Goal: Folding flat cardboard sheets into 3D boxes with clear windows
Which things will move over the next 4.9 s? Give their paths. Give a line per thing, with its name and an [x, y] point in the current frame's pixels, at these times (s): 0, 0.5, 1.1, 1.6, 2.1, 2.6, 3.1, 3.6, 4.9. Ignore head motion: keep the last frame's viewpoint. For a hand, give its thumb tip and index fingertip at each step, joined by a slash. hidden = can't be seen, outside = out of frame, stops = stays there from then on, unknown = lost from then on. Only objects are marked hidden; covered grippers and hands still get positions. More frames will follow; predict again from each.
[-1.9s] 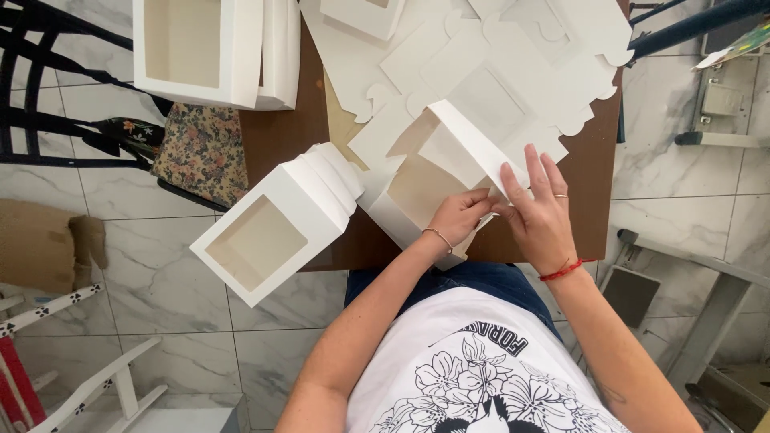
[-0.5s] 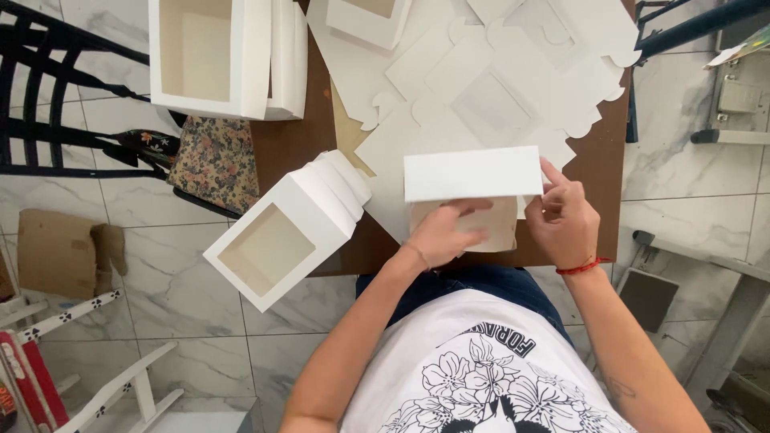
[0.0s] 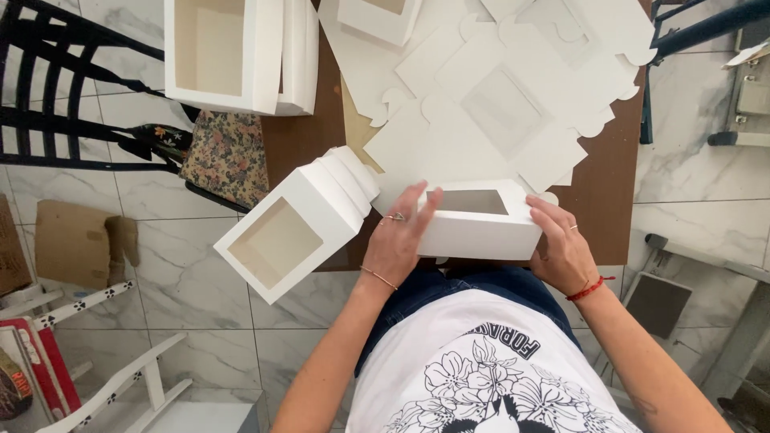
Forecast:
white cardboard window box: [475, 220] [474, 216] [473, 213] [471, 213] [479, 143] [177, 21] [175, 10] stops
stack of white window boxes: [295, 226] [295, 226] [295, 226] [295, 226] [295, 226] [295, 226] [295, 226] [271, 218] [260, 189]
left hand: [417, 221]/[440, 191] [438, 249]/[457, 238] [433, 242]/[454, 232] [438, 241]/[417, 210] [421, 270]/[374, 197] [217, 131]/[174, 115] [169, 263]/[163, 241] [225, 260]/[251, 235] [408, 214]/[397, 211]
right hand: [528, 236]/[531, 209] [520, 246]/[522, 228] [509, 252]/[506, 224] [509, 230]/[513, 221] [544, 165]/[539, 135] outside [301, 44]/[314, 38] [265, 138]/[286, 155] [552, 167]/[561, 172]

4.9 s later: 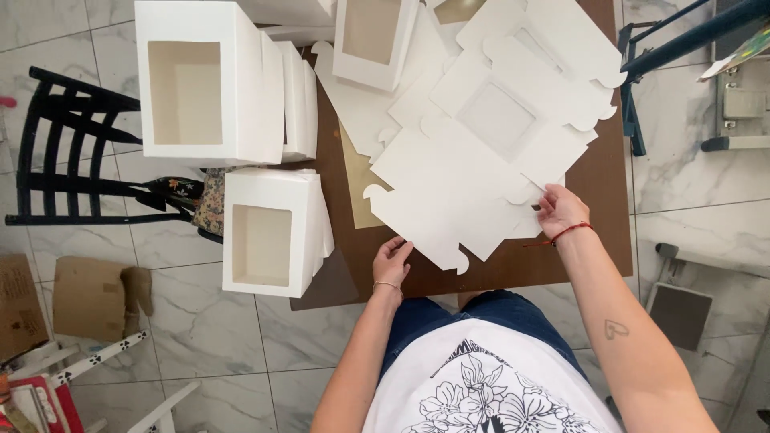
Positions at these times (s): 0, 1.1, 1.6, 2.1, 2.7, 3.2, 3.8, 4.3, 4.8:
white die-cut window box sheet: [467, 168] [538, 132] [512, 139] [527, 116] [512, 121] stops
left hand: [413, 242]/[402, 240] [444, 126]/[395, 87] [426, 208]/[413, 205] [434, 200]/[407, 171] [477, 225]/[468, 189] [423, 225]/[415, 216] [448, 242]/[451, 221] [445, 235]/[457, 226] [449, 203]/[447, 191]
right hand: [545, 187]/[555, 190] [608, 178]/[607, 186] [541, 217]/[553, 207] [525, 222]/[562, 189] [487, 225]/[502, 191] [535, 247]/[546, 236] [482, 272]/[503, 230] [510, 256]/[506, 232] [521, 208]/[523, 194]

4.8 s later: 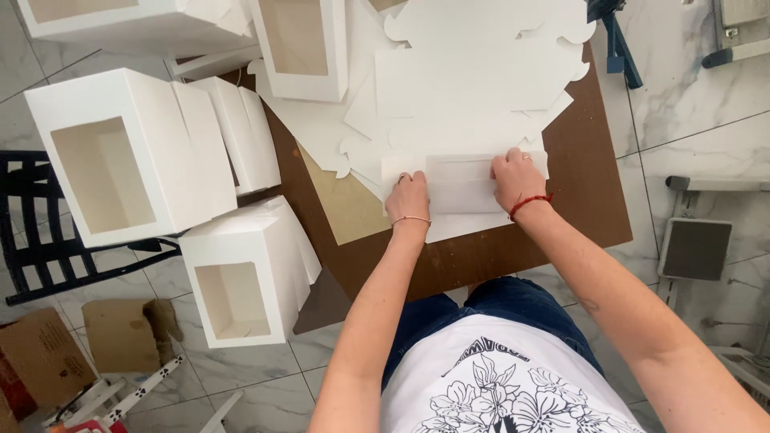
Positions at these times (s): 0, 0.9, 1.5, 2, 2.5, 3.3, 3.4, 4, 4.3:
white die-cut window box sheet: [463, 126] [543, 158] [449, 145] [437, 148] [439, 153] [435, 150] [435, 151] [436, 140] [442, 136]
left hand: [424, 203]/[419, 191] [516, 242]/[523, 226] [393, 195]/[387, 189] [427, 217]/[400, 185] [390, 250]/[374, 238] [424, 260]/[423, 245] [421, 256]/[422, 241] [408, 200]/[398, 201] [411, 197]/[385, 172]
right hand: [502, 192]/[501, 178] [588, 207]/[585, 193] [591, 122]/[611, 104] [469, 217]/[478, 179] [526, 227]/[533, 212] [485, 265]/[476, 238] [486, 262]/[476, 235] [486, 197]/[492, 182] [477, 191]/[496, 166]

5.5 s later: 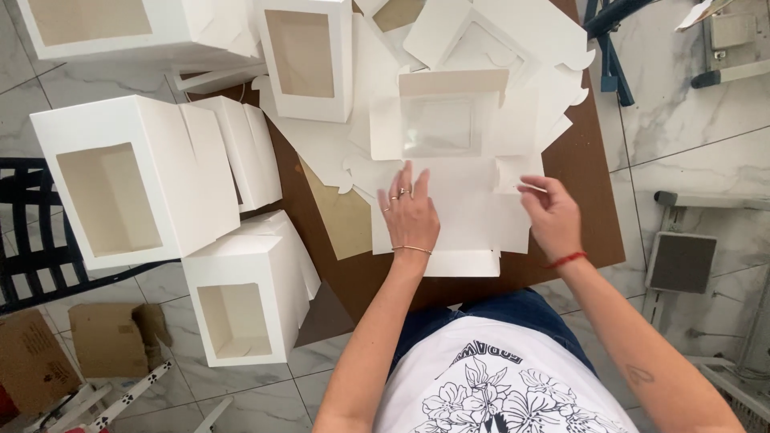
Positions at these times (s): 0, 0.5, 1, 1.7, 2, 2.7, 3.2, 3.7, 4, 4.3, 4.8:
left hand: [425, 204]/[424, 172] [523, 244]/[505, 223] [494, 241]/[498, 229] [484, 241]/[490, 231] [486, 240]/[491, 225] [480, 243]/[488, 234] [486, 249]/[493, 226] [490, 250]/[503, 228] [426, 229]/[433, 201] [368, 274]/[384, 217] [437, 251]/[436, 241]
right hand: [525, 198]/[526, 177] [497, 280]/[508, 290] [496, 267]/[499, 265] [498, 261]/[501, 256] [496, 265]/[500, 261] [495, 269]/[497, 271] [496, 252]/[495, 251] [505, 243]/[505, 243] [500, 249]/[499, 249] [401, 262]/[413, 259] [437, 295]/[447, 294]

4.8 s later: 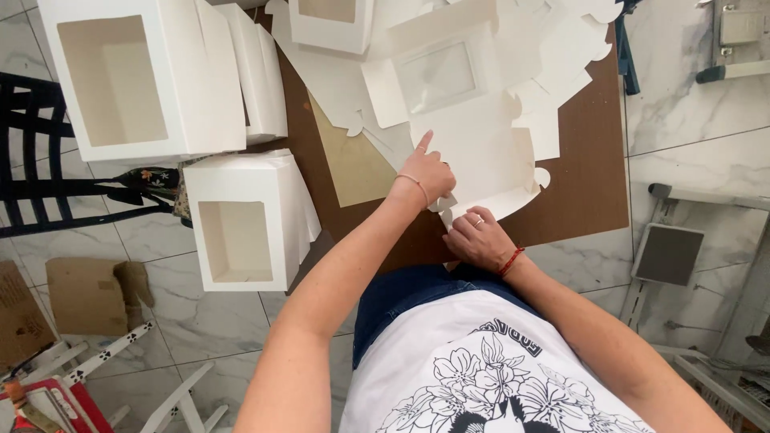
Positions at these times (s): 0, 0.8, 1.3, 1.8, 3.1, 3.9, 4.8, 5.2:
white die-cut window box sheet: [460, 123] [464, 126] [443, 138] [435, 148] [460, 224] [463, 229] [469, 219] [475, 205]
left hand: [446, 199]/[446, 189] [455, 197]/[458, 200] [408, 171]/[411, 166] [484, 187]/[483, 177] [482, 206]/[487, 219] [444, 225]/[447, 234] [451, 233]/[451, 240] [448, 237]/[447, 243]
right hand: [446, 235]/[455, 236] [453, 203]/[482, 203] [543, 138]/[535, 137] [481, 136]/[484, 138] [504, 215]/[498, 187] [512, 233]/[501, 196] [512, 226]/[510, 212] [541, 220]/[542, 211]

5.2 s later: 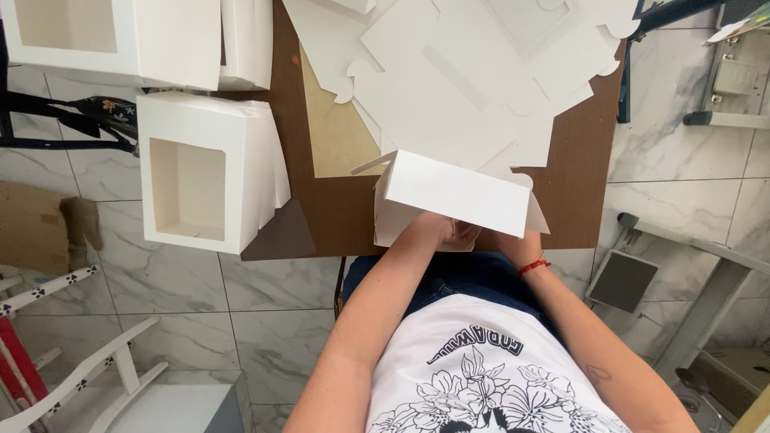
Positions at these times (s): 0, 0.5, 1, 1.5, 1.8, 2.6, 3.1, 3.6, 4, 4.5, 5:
white die-cut window box sheet: [451, 202] [452, 209] [448, 203] [446, 209] [443, 214] [421, 196] [411, 194] [410, 199] [419, 197] stops
left hand: [419, 229]/[417, 236] [461, 215]/[454, 221] [480, 202]/[469, 209] [470, 204]/[467, 209] [472, 203]/[469, 215] [381, 233]/[350, 220] [349, 219]/[353, 222] [342, 215]/[346, 216] [347, 209]/[351, 206] [349, 210]/[348, 205] [350, 208]/[359, 203]
right hand: [511, 228]/[514, 219] [483, 223]/[488, 217] [475, 219]/[482, 217] [486, 212]/[494, 217] [487, 212]/[505, 216] [441, 255]/[450, 254] [384, 172]/[378, 170] [377, 180]/[380, 184] [385, 176]/[382, 183] [383, 171]/[381, 178] [383, 171]/[381, 174]

